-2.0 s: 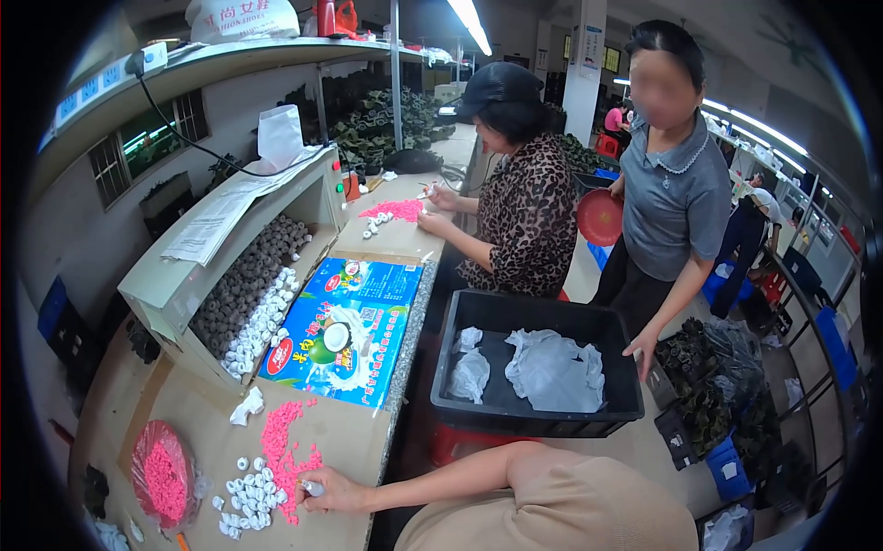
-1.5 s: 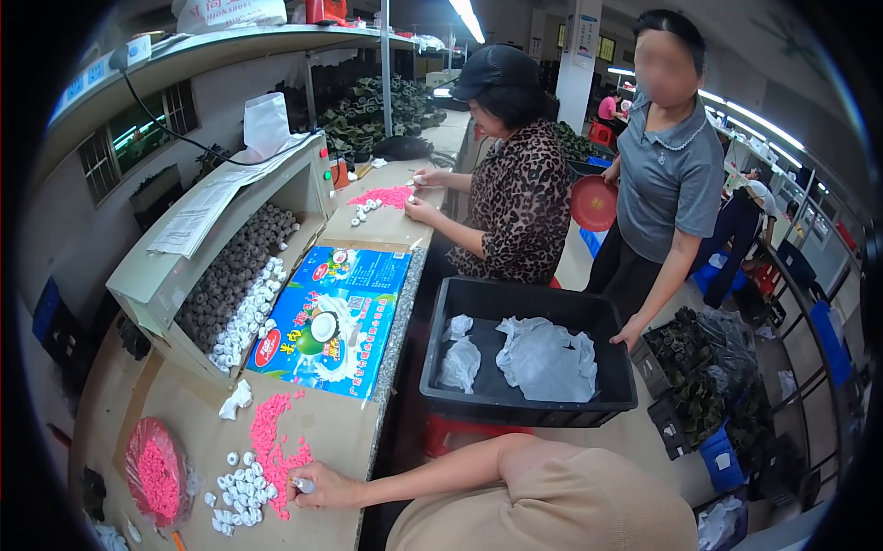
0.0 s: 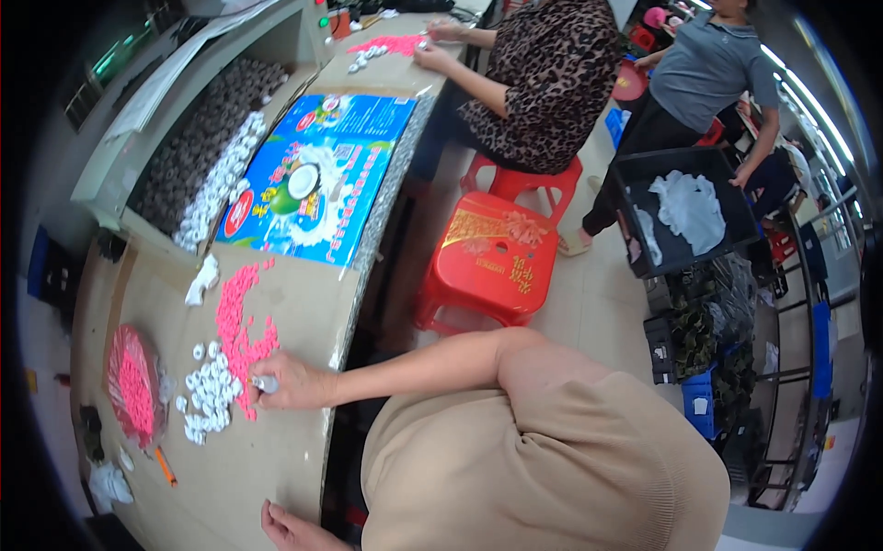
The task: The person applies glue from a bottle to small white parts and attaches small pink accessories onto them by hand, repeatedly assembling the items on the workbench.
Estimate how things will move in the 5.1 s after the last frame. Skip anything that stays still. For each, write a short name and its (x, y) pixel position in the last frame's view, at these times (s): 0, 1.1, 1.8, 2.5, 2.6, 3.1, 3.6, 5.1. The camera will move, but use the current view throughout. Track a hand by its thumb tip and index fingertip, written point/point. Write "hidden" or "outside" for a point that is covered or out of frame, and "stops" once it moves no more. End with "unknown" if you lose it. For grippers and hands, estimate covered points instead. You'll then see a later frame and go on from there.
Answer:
small translucent glue bottle: (265, 383) (285, 376) (217, 419) (199, 423) (194, 416) (208, 425) (215, 430) (221, 427)
small round white part: hidden (296, 530) (232, 510) (214, 474) (213, 473) (225, 464) stops
left hand: (269, 506)/(265, 503) (278, 511)/(279, 513) (236, 514)/(220, 499) (214, 481)/(201, 463) (215, 479)/(202, 462) (223, 471)/(216, 453) (226, 469)/(219, 452) (231, 470)/(221, 454)
right hand: (264, 398)/(262, 393) (274, 401)/(269, 393) (232, 441)/(199, 410) (201, 432)/(186, 407) (194, 424)/(185, 401) (202, 428)/(198, 406) (213, 434)/(208, 415) (223, 430)/(213, 420)

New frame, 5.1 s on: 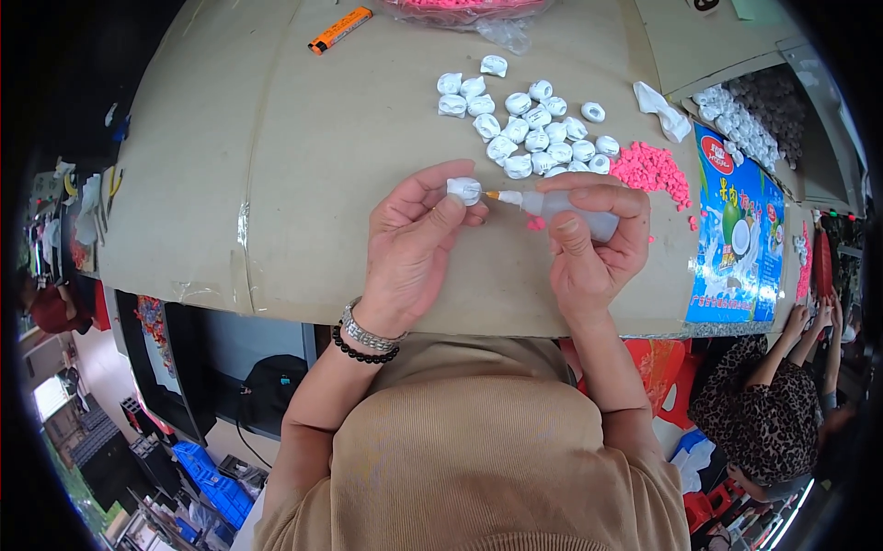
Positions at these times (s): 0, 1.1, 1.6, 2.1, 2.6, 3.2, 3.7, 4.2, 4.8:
small translucent glue bottle: (571, 212) (573, 213) (573, 212) (672, 187) (586, 221) (565, 226) (584, 244) (574, 249) (562, 266)
small round white part: (464, 190) (460, 191) (460, 190) (459, 192) (439, 229) (446, 239) (477, 233) (498, 231) (504, 253)
tiny pink accessory: hidden hidden hidden hidden hidden hidden (527, 240) (517, 245) (515, 260)
left hand: (457, 199)/(465, 167) (456, 199)/(461, 168) (457, 198)/(461, 167) (455, 200)/(462, 167) (429, 232)/(440, 196) (437, 243)/(446, 209) (470, 242)/(479, 204) (493, 244)/(498, 209) (498, 262)/(508, 237)
right hand: (560, 210)/(583, 201) (559, 211)/(582, 202) (557, 212)/(578, 201) (663, 190)/(686, 168) (561, 224)/(576, 214) (558, 223)/(565, 215) (532, 240)/(534, 226) (515, 252)/(533, 242) (524, 257)/(539, 252)

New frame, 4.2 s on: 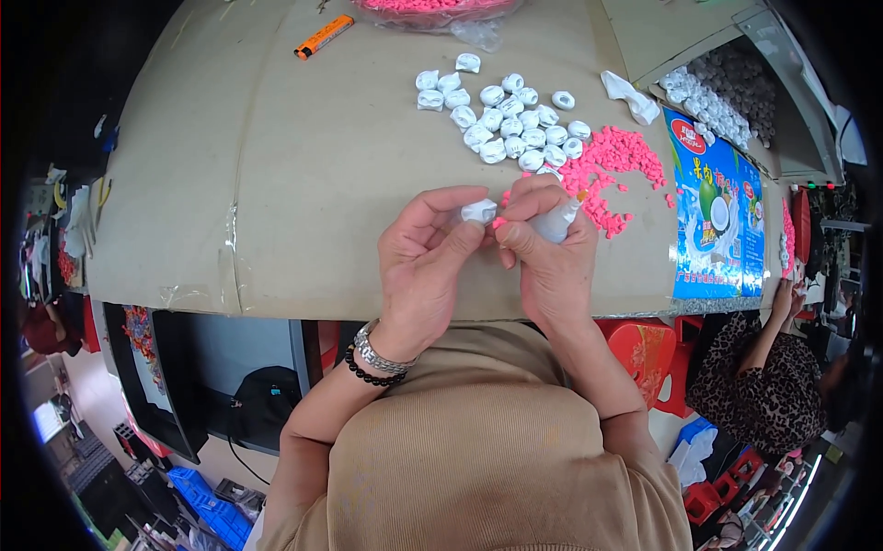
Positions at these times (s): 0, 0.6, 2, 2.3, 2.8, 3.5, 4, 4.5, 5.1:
small translucent glue bottle: (553, 222) (543, 238) (537, 236) (538, 236) (545, 238) (539, 229) (548, 264) (550, 275) (632, 224)
small round white part: (479, 211) (488, 238) (488, 236) (492, 238) (492, 235) (477, 221) (483, 235) (490, 244) (271, 140)
tiny pink accessory: (498, 222) (497, 236) (496, 234) (498, 235) (498, 236) (480, 227) (488, 244) (488, 251) hidden
left hand: (475, 223)/(477, 191) (480, 240)/(489, 214) (472, 238)/(483, 215) (476, 239)/(490, 216) (484, 246)/(489, 219) (467, 233)/(474, 197) (475, 247)/(482, 214) (477, 257)/(485, 227) (428, 172)/(421, 116)
right hand: (496, 229)/(513, 218) (505, 230)/(520, 228) (502, 225)/(511, 222) (506, 225)/(513, 222) (507, 232)/(519, 224) (485, 237)/(505, 208) (487, 246)/(504, 231) (485, 253)/(502, 244) (588, 206)/(599, 197)

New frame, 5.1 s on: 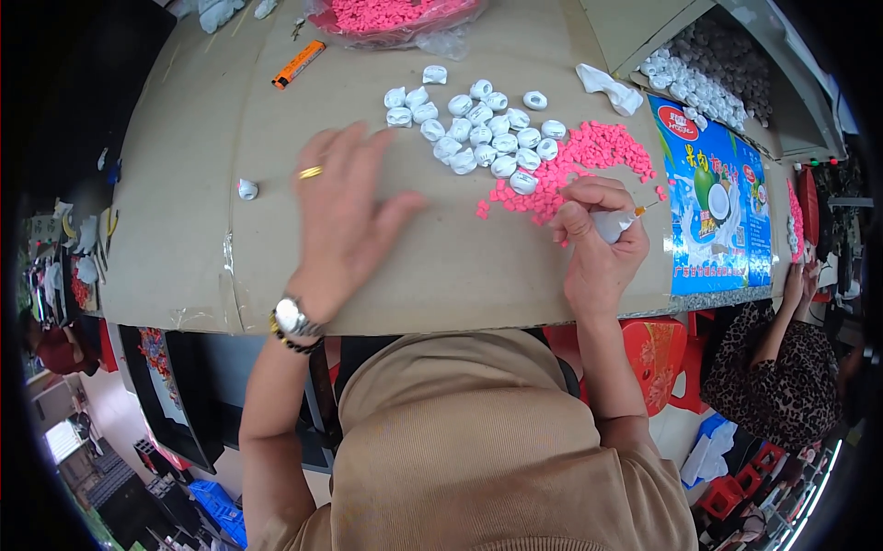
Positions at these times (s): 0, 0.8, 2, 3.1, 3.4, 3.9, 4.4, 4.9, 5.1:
small translucent glue bottle: (613, 223) (615, 228) (525, 245) (519, 243) (520, 239) (523, 237) (584, 213) (502, 216) (497, 207)
small round white part: hidden hidden (458, 231) (425, 225) (425, 226) (422, 221) (418, 218) (372, 247) (379, 252)
handful of small white parts: hidden (393, 178) (447, 289) (428, 277) (427, 280) (427, 276) (420, 275) (380, 302) (387, 307)
left hand: (401, 189)/(386, 136) (395, 167)/(402, 136) (443, 218)/(481, 225) (417, 222)/(444, 212) (418, 225)/(443, 214) (418, 223)/(438, 208) (412, 218)/(434, 203) (361, 246)/(390, 228) (373, 251)/(398, 233)
right hand: (565, 208)/(574, 198) (561, 215)/(575, 208) (474, 255)/(481, 216) (507, 259)/(530, 233) (509, 259)/(532, 231) (513, 255)/(535, 231) (551, 228)/(574, 196) (490, 218)/(499, 206) (491, 212)/(500, 200)

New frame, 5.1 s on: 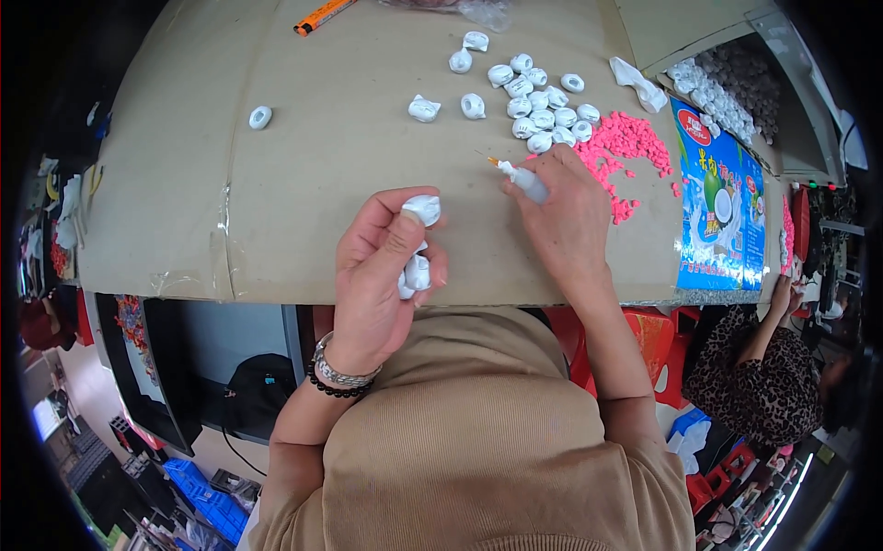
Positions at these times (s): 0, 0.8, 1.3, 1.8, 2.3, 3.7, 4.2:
small translucent glue bottle: (527, 182) (551, 227) (554, 243) (613, 209) (584, 202) (738, 144) (694, 164)
small round white part: (421, 209) (480, 215) (480, 217) (333, 164) (256, 116) stops
small round white part: hidden hidden hidden hidden (370, 172) (451, 221) (452, 217)
handful of small white parts: (414, 274) (449, 243) (450, 240) (404, 230) (356, 221) (433, 271) (435, 268)
tiny pink accessory: hidden (491, 225) (489, 225) (367, 158) (266, 114) stops
left hand: (407, 210)/(431, 195) (478, 226)/(486, 202) (486, 231)/(484, 204) (344, 165)/(336, 154) (363, 173)/(376, 136) (438, 214)/(466, 208) (437, 206)/(466, 202)
right hand: (520, 187)/(530, 175) (499, 227)/(516, 217) (509, 225)/(529, 220) (569, 198)/(584, 193) (559, 215)/(578, 168) (718, 133)/(733, 130) (682, 148)/(693, 149)

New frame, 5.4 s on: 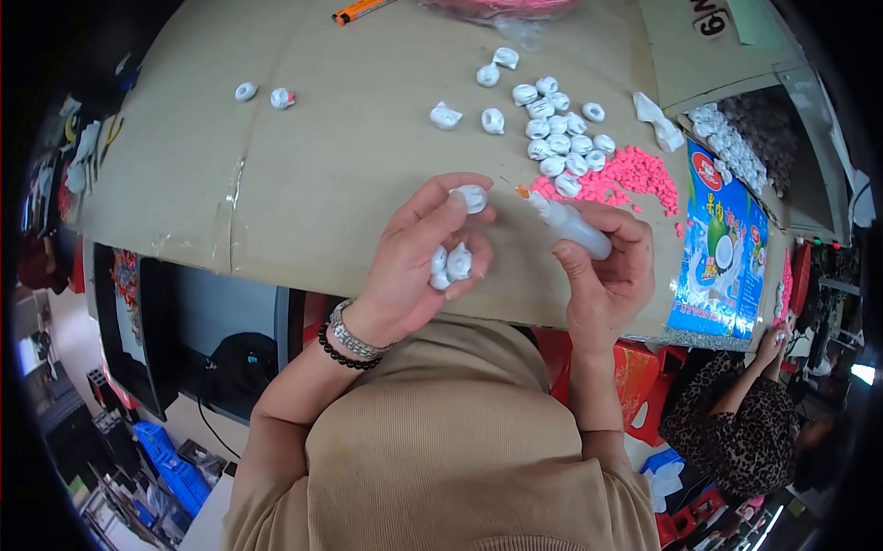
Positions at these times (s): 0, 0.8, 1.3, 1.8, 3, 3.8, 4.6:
small translucent glue bottle: (574, 227) (551, 245) (554, 244) (557, 248) (542, 204) (542, 265) (595, 244)
small round white part: (470, 198) (468, 211) (469, 213) (467, 212) (431, 224) (474, 240) (330, 159)
handful of small white parts: (450, 264) (452, 271) (451, 273) (450, 273) (412, 285) hidden hidden
left hand: (454, 193)/(486, 184) (458, 206)/(484, 199) (457, 210)/(481, 200) (457, 211)/(478, 198) (423, 226)/(444, 210) (470, 251)/(481, 223) (341, 162)/(329, 152)
right hand: (552, 242)/(579, 217) (547, 259)/(571, 248) (549, 259)/(572, 246) (551, 261)/(573, 247) (528, 199)/(530, 188) (492, 250)/(515, 241) (552, 229)/(572, 221)

